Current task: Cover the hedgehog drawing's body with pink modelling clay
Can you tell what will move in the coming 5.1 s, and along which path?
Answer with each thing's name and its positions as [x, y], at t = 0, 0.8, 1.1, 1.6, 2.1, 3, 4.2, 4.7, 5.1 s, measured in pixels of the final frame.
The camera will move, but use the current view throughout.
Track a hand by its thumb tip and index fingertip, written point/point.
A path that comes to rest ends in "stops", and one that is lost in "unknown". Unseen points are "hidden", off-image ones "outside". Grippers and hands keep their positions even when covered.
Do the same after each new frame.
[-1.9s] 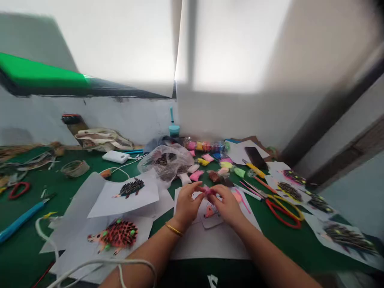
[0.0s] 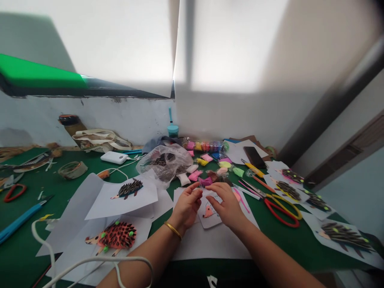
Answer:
hedgehog drawing card: [212, 214] [212, 214] [212, 214] [216, 208] stops
left hand: [201, 190]/[198, 183] [204, 195]/[203, 189] [204, 194]/[203, 188] [194, 186]/[194, 180] [194, 186]/[192, 181] [201, 191]/[199, 186] [201, 190]/[200, 184] [204, 192]/[201, 185] [206, 196]/[203, 187]
right hand: [209, 196]/[205, 189] [206, 195]/[205, 183] [208, 196]/[206, 185] [230, 215]/[225, 213] [228, 224]/[222, 216] [234, 216]/[230, 208] [234, 215]/[231, 207] [235, 214]/[232, 207] [231, 215]/[226, 205]

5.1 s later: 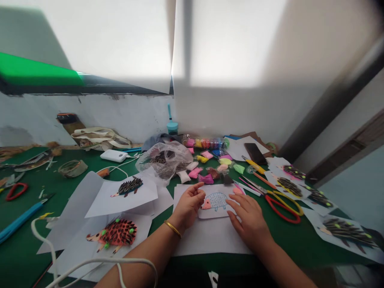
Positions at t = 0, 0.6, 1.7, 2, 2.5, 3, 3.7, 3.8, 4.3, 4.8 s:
hedgehog drawing card: [215, 202] [215, 202] [215, 202] [215, 202] [215, 202] [215, 202] [216, 203] [216, 203] [220, 211] [220, 211]
left hand: [206, 193]/[203, 184] [208, 193]/[206, 184] [203, 192]/[207, 190] [203, 193]/[209, 191] [201, 192]/[209, 191] [199, 192]/[210, 192] [204, 224]/[202, 206] [204, 225]/[201, 207] [199, 214]/[202, 205] [207, 227]/[209, 216]
right hand: [231, 211]/[226, 202] [221, 214]/[214, 204] [224, 211]/[217, 198] [221, 212]/[216, 197] [220, 211]/[216, 197] [226, 209]/[218, 195] [235, 207]/[231, 186] [238, 211]/[232, 189] [238, 213]/[229, 202] [222, 200]/[214, 199]

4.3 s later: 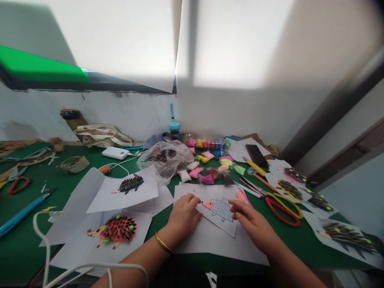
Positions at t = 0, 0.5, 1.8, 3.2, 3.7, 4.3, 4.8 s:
hedgehog drawing card: [220, 210] [220, 211] [216, 224] stops
left hand: [199, 213]/[202, 205] [206, 226]/[209, 215] [207, 222]/[205, 207] [209, 226]/[206, 211] stops
right hand: [237, 213]/[229, 202] [222, 200]/[214, 198] [218, 207]/[209, 201] [217, 213]/[207, 203] stops

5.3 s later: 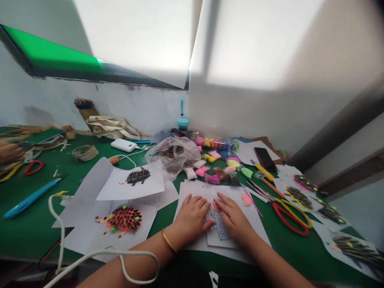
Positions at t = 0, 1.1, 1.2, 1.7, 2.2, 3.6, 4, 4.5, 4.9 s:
hedgehog drawing card: [220, 226] [220, 226] [220, 226] [222, 222] [224, 219] [221, 206] stops
left hand: [214, 224]/[212, 206] [216, 223]/[212, 205] [216, 223]/[213, 205] [215, 224]/[210, 206] [204, 220]/[206, 198] [207, 219]/[208, 195] stops
right hand: [223, 212]/[214, 202] [221, 212]/[212, 201] [220, 213]/[211, 202] [237, 231]/[231, 220] [242, 214]/[234, 202] [234, 220]/[235, 191] [235, 219]/[234, 195] [240, 210]/[238, 193] [248, 201]/[246, 189]

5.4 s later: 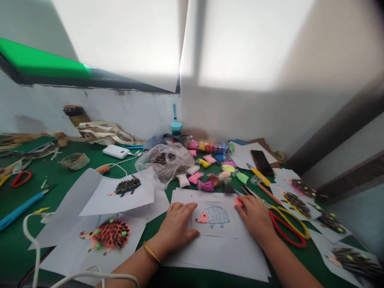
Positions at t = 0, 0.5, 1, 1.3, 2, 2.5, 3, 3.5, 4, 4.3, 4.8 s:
salmon-pink clay lump: [238, 202] [239, 202] [238, 205] [241, 209] [211, 264] [215, 258] [218, 281] [215, 263] [214, 258] [213, 255] [214, 253]
left hand: [196, 235]/[198, 205] [196, 235]/[199, 205] [196, 234]/[199, 209] [199, 228]/[199, 212] [215, 247]/[209, 247] [216, 248]/[210, 250] [225, 283]/[232, 261] [221, 266]/[213, 257] [219, 251]/[212, 248] [217, 249]/[218, 246] [215, 238]/[218, 245]
right hand: [238, 205]/[238, 199] [238, 204]/[237, 198] [237, 205]/[234, 203] [239, 204]/[236, 206] [210, 261]/[204, 238] [215, 253]/[212, 240] [218, 260]/[221, 256] [216, 249]/[216, 257] [219, 249]/[211, 259] [214, 248]/[212, 264] [214, 248]/[217, 248]

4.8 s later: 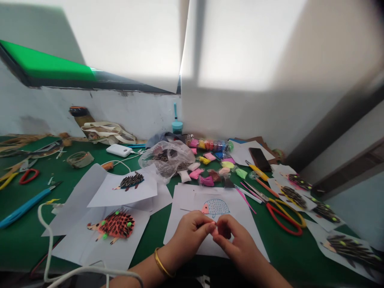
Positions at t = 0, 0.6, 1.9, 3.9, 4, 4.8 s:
salmon-pink clay lump: [214, 230] [222, 223] [222, 212] hidden hidden [195, 181]
left hand: [215, 223]/[218, 230] [222, 223]/[224, 220] [224, 209]/[223, 210] [215, 181]/[224, 175] [208, 179]/[227, 178] [195, 178]/[196, 179]
right hand: [214, 233]/[217, 234] [225, 216]/[218, 220] [223, 221]/[221, 200] [197, 228]/[190, 191] [202, 218]/[196, 183] [224, 186]/[220, 178]

